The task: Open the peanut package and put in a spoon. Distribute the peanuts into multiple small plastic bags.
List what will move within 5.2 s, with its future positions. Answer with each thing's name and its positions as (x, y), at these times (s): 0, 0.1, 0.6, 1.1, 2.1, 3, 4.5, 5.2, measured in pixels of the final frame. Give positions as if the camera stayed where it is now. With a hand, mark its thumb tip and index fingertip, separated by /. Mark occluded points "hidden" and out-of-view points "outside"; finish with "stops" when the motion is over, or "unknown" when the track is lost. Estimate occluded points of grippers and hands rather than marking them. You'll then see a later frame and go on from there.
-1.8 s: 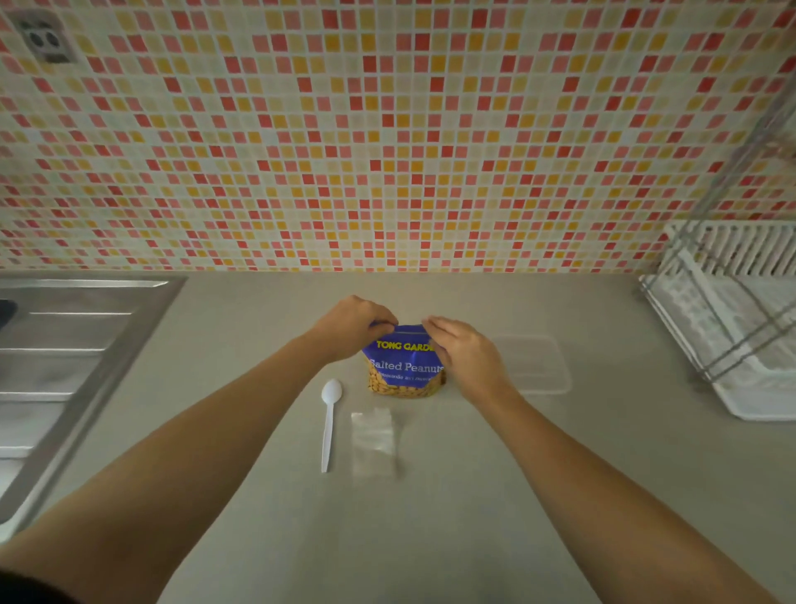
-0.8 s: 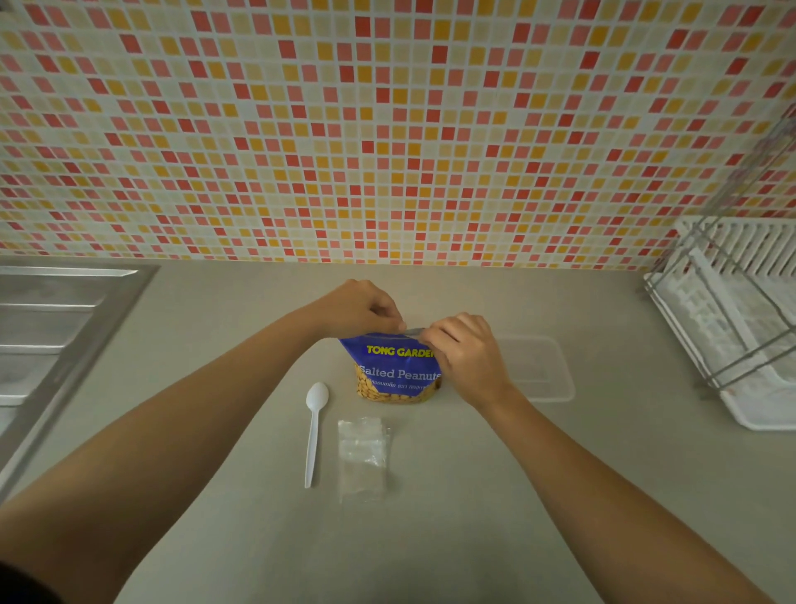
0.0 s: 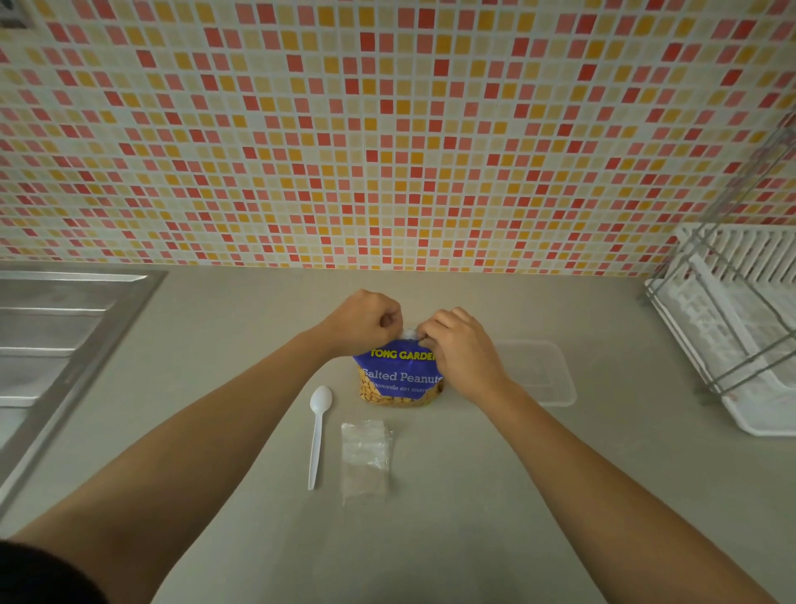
white plastic spoon: (317, 435) (317, 435) (317, 435) (317, 435) (317, 435) (308, 324) (392, 331) (392, 319)
left hand: (392, 324)/(392, 332) (390, 321)/(389, 331) (396, 308)/(399, 307) (376, 338)/(394, 310) (321, 415)/(303, 418) (299, 332)/(308, 338) (397, 293)/(390, 275) (360, 448)/(360, 432)
right hand: (425, 345)/(422, 340) (424, 349)/(421, 345) (424, 337)/(424, 339) (431, 358)/(426, 311) (445, 326)/(433, 314) (448, 324)/(434, 312) (447, 325)/(435, 315) (420, 473)/(428, 457)

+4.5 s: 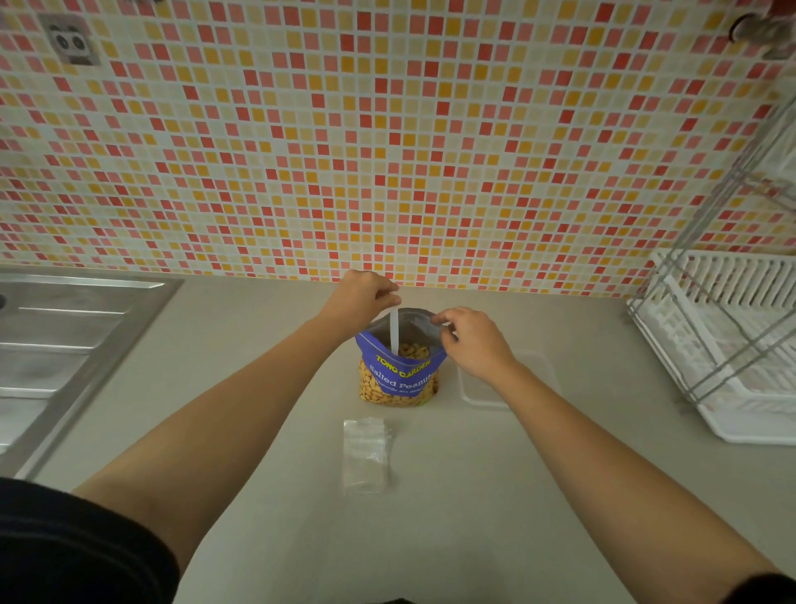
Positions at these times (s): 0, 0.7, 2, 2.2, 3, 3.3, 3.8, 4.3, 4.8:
small clear plastic bag: hidden hidden (419, 399) (424, 402) (429, 377) (426, 366) (433, 363) (456, 344) (448, 339)
left hand: (400, 295)/(394, 280) (361, 440)/(361, 426) (392, 386)/(393, 391) (395, 384)/(402, 391) (395, 355)/(403, 358) (397, 347)/(405, 343) (415, 343)/(420, 344) (399, 291)/(385, 290) (393, 293)/(387, 298)
right hand: (444, 326)/(433, 318) (417, 465)/(425, 454) (430, 421)/(446, 398) (447, 417)/(463, 381) (466, 373)/(485, 344) (402, 394)/(429, 325) (408, 377)/(429, 330) (434, 331)/(448, 307) (430, 332)/(442, 310)

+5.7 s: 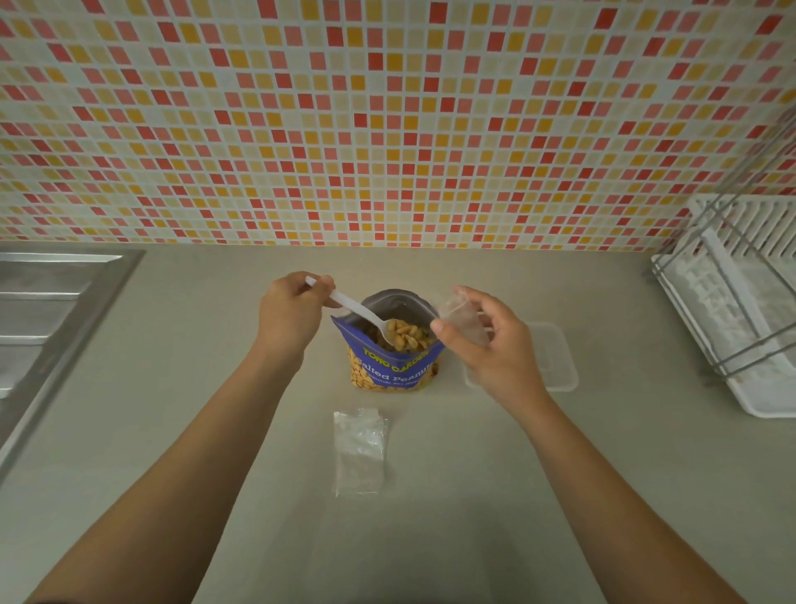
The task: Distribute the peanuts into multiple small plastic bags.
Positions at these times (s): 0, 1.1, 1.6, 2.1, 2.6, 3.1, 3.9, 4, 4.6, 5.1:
white plastic spoon: (357, 309) (341, 269) (371, 327) (357, 308) (343, 311) (348, 254) (374, 325) stops
small clear plastic bag: (461, 324) (439, 313) (447, 322) (452, 319) (441, 330) (417, 322) (490, 404) (524, 406) (657, 455) (634, 471)
left hand: (321, 273)/(334, 284) (323, 232)/(326, 249) (357, 294)/(358, 305) (318, 273)/(331, 282) (297, 282)/(310, 288) (307, 202)/(321, 213) (375, 299)/(362, 289) (377, 302)/(357, 278) (530, 418)/(530, 420) (552, 470)/(538, 444)
right hand: (432, 324)/(451, 288) (410, 310)/(435, 281) (418, 318)/(437, 295) (423, 314)/(444, 289) (417, 330)/(442, 293) (391, 319)/(413, 285) (442, 306)/(465, 320) (460, 306)/(479, 323) (543, 364)/(547, 367) (571, 419)/(569, 419)

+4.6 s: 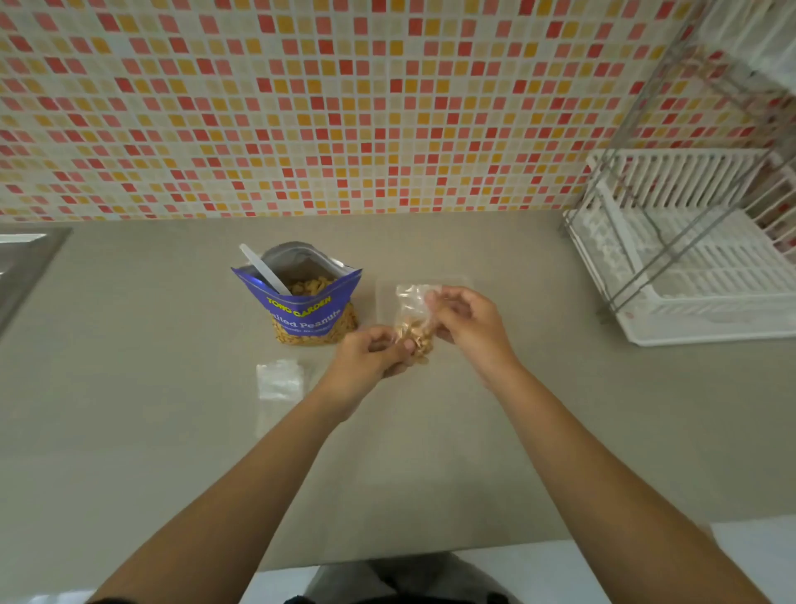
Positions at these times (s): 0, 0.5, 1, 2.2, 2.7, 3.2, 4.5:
small clear plastic bag: (415, 324) (473, 373) (465, 373) (410, 374) stops
small clear plastic bag: hidden hidden hidden (275, 392) (274, 286) (287, 255) (302, 249)
left hand: (413, 345)/(412, 347) (451, 397)/(442, 377) (438, 388)/(431, 370) (269, 368)/(268, 367) (223, 268)/(244, 266) (240, 241)/(245, 225) (259, 215)/(252, 207)
right hand: (422, 296)/(430, 301) (472, 354)/(472, 355) (474, 351)/(475, 347) (294, 406)/(322, 368) (311, 301)/(313, 288) (316, 270)/(330, 228) (274, 263)/(286, 212)

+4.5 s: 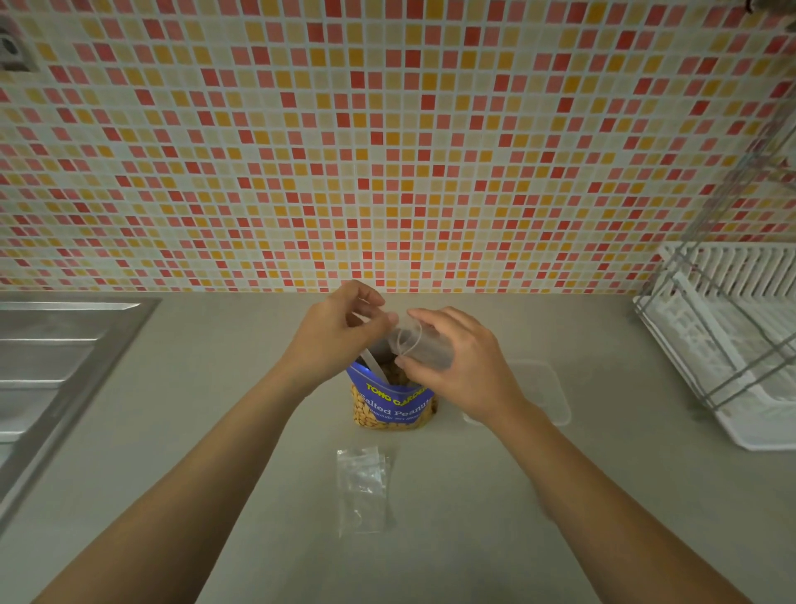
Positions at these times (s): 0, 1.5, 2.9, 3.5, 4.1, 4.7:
white plastic spoon: (372, 364) (394, 365) (360, 341) (359, 289) (396, 350) (386, 357)
small clear plastic bag: (423, 345) (448, 372) (450, 352) (417, 340) (454, 363) (454, 369)
left hand: (385, 311)/(375, 301) (376, 336)/(381, 355) (312, 311)/(322, 318) (340, 247)/(347, 266) (391, 334)/(386, 339) (355, 337)/(371, 343)
right hand: (397, 358)/(408, 308) (428, 353)/(435, 334) (424, 360)/(440, 326) (389, 342)/(410, 307) (430, 341)/(443, 324) (435, 348)/(442, 332)

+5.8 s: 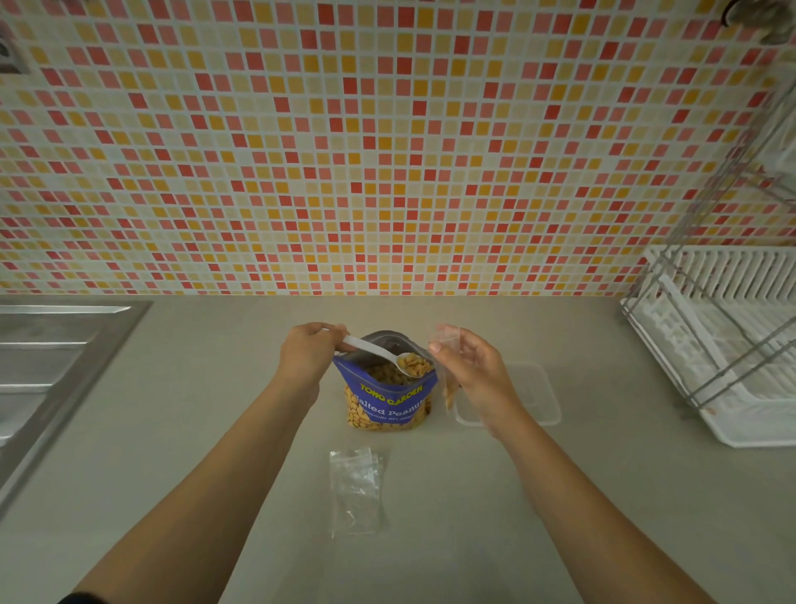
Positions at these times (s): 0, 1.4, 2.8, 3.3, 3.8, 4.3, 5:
white plastic spoon: (379, 352) (344, 297) (376, 370) stops
small clear plastic bag: (449, 366) (426, 347) (506, 476) (507, 487) stops
left hand: (337, 323)/(347, 333) (320, 262)/(327, 274) (507, 501)/(494, 475) (505, 505)/(495, 474) (353, 473)/(352, 448) (338, 471)/(339, 469) (332, 467)/(336, 464)
right hand: (431, 343)/(435, 328) (398, 349)/(420, 322) (518, 449)/(520, 445) (512, 461)/(514, 450) (409, 476)/(408, 462) (366, 502)/(374, 468) (376, 482)/(376, 484)

